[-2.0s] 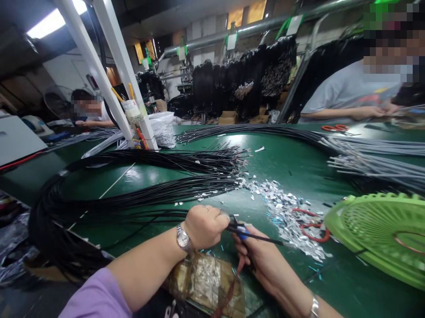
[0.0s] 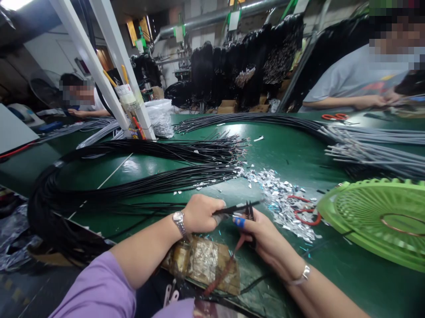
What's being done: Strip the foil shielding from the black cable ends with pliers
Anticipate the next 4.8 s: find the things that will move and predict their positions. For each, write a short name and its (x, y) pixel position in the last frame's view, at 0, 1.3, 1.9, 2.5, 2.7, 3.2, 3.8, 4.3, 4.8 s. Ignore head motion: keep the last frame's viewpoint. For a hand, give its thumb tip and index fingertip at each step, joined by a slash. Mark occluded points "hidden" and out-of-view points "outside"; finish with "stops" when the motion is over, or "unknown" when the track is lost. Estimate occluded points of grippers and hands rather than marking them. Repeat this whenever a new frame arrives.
small bunch of black cables: (222, 211) (209, 188) (212, 190) (212, 192) (212, 192) (213, 195) (220, 209) (218, 205) (213, 196)
small black pliers with red strap: (250, 217) (236, 210) (235, 210) (235, 211) (235, 211) (246, 214) (245, 212) (244, 213) (247, 209)
left hand: (222, 216)/(217, 217) (228, 199)/(217, 206) (233, 201)/(219, 210) (233, 202)/(219, 211) (234, 203)/(219, 211) (235, 206)/(218, 211) (228, 224)/(221, 225) (225, 213)/(219, 216) (224, 202)/(216, 208)
right hand: (229, 218)/(237, 216) (234, 213)/(228, 214) (239, 214)/(229, 212) (238, 215)/(230, 216) (239, 215)/(230, 216) (244, 215)/(232, 202) (235, 220)/(235, 215) (231, 218)/(233, 216) (231, 209)/(233, 208)

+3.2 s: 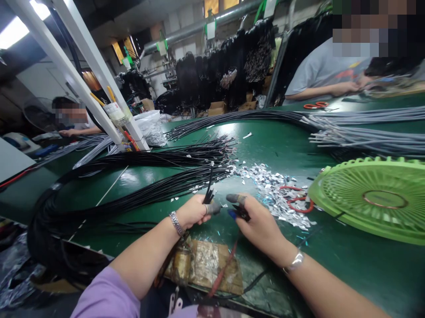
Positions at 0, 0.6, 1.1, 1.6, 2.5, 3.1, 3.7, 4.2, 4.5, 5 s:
small bunch of black cables: (208, 197) (216, 210) (214, 206) (208, 198) stops
small black pliers with red strap: (241, 212) (240, 210) (238, 211) (241, 207) (229, 210) (239, 208) (248, 211) (246, 211) stops
left hand: (228, 205)/(214, 212) (226, 224)/(219, 226) (221, 213)/(216, 217) (219, 203)/(213, 210) (220, 208)/(213, 211) (221, 207)/(216, 211) (230, 208)/(218, 215) (229, 212)/(219, 217) stops
right hand: (239, 213)/(226, 202) (231, 219)/(231, 214) (227, 218)/(229, 215) (226, 208)/(229, 207) (231, 214)/(226, 218) (225, 206)/(231, 213) (226, 210)/(226, 207) (225, 213)/(232, 214) (228, 211)/(232, 210) (228, 212)/(233, 216)

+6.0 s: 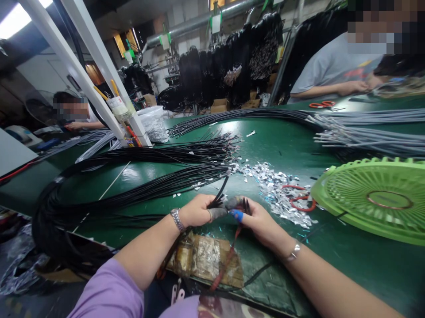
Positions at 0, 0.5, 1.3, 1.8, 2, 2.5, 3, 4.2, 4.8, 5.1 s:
small bunch of black cables: (216, 202) (206, 191) (211, 194) (214, 197) stops
small black pliers with red strap: (246, 208) (251, 200) (234, 207) (231, 207) (230, 207) (230, 207) (241, 202) (242, 203) (234, 210) (240, 207)
left hand: (233, 214)/(221, 217) (224, 196)/(213, 204) (228, 200)/(215, 207) (222, 204)/(220, 207) (220, 202)/(218, 206) (220, 206)/(220, 208) (227, 202)/(218, 208) (230, 211)/(222, 212) stops
right hand: (228, 213)/(231, 208) (240, 192)/(235, 200) (227, 208)/(231, 213) (223, 208)/(226, 215) (223, 209)/(226, 215) (223, 210)/(228, 214) (231, 200)/(228, 207) (229, 200)/(227, 210) (220, 210)/(226, 213) (228, 204)/(227, 215)

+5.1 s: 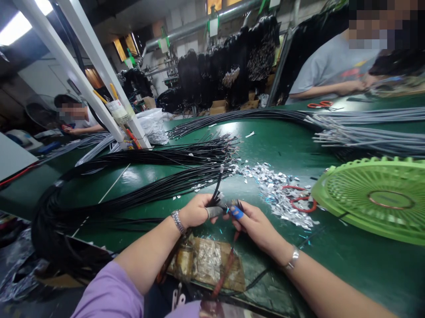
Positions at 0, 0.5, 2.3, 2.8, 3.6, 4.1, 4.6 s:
small black pliers with red strap: (240, 208) (241, 207) hidden hidden (250, 212) (244, 206) (245, 207)

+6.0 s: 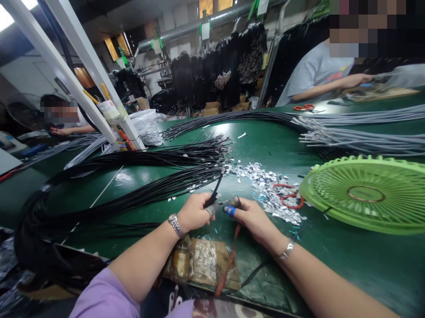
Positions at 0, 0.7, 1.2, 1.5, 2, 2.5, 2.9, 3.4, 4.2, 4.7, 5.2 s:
small black pliers with red strap: (238, 205) (238, 210) (241, 204) (236, 207) (236, 208) (239, 204) (238, 205) (229, 210) (235, 209) (246, 201) (237, 209)
left hand: (221, 208)/(216, 210) (219, 207)/(216, 212) (225, 202)/(213, 207) (225, 209)/(215, 211) (218, 210)/(216, 211) (223, 209)/(214, 210) (220, 206)/(213, 209) (218, 206)/(213, 208) (222, 212)/(214, 214) (222, 205)/(208, 207) (224, 212)/(215, 213)
right hand: (222, 205)/(229, 211) (226, 210)/(234, 215) (225, 202)/(230, 209) (220, 205)/(228, 211) (221, 206)/(227, 214) (222, 204)/(227, 211) (222, 204)/(228, 211) (218, 212)/(222, 217) (224, 212)/(236, 216) (231, 200)/(233, 201) (222, 213)/(231, 219)

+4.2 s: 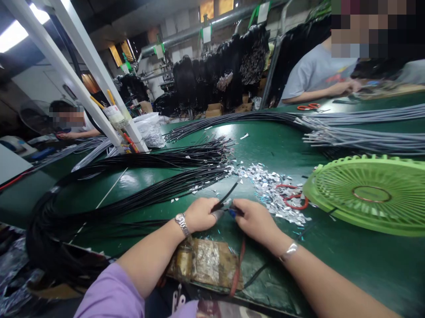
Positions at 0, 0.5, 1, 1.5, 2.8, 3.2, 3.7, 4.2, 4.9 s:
small bunch of black cables: (218, 206) (206, 197) (211, 203) (208, 199) (210, 201) (210, 201) (212, 205) (208, 198) (208, 199)
small black pliers with red strap: (237, 210) (248, 202) (239, 210) (249, 200) (245, 205) (245, 205) (241, 207) (245, 204) (244, 206)
left hand: (225, 213)/(216, 214) (224, 206)/(210, 208) (226, 213)/(218, 214) (225, 209)/(212, 210) (228, 213)/(214, 212) (228, 213)/(214, 212) (230, 217)/(219, 215) (225, 206)/(214, 208) (226, 207)/(215, 208)
right hand: (226, 212)/(238, 217) (233, 201)/(235, 202) (224, 213)/(234, 219) (233, 199)/(238, 207) (230, 204)/(229, 212) (230, 205)/(230, 213) (224, 210)/(227, 214) (229, 203)/(231, 211) (226, 207)/(227, 209)

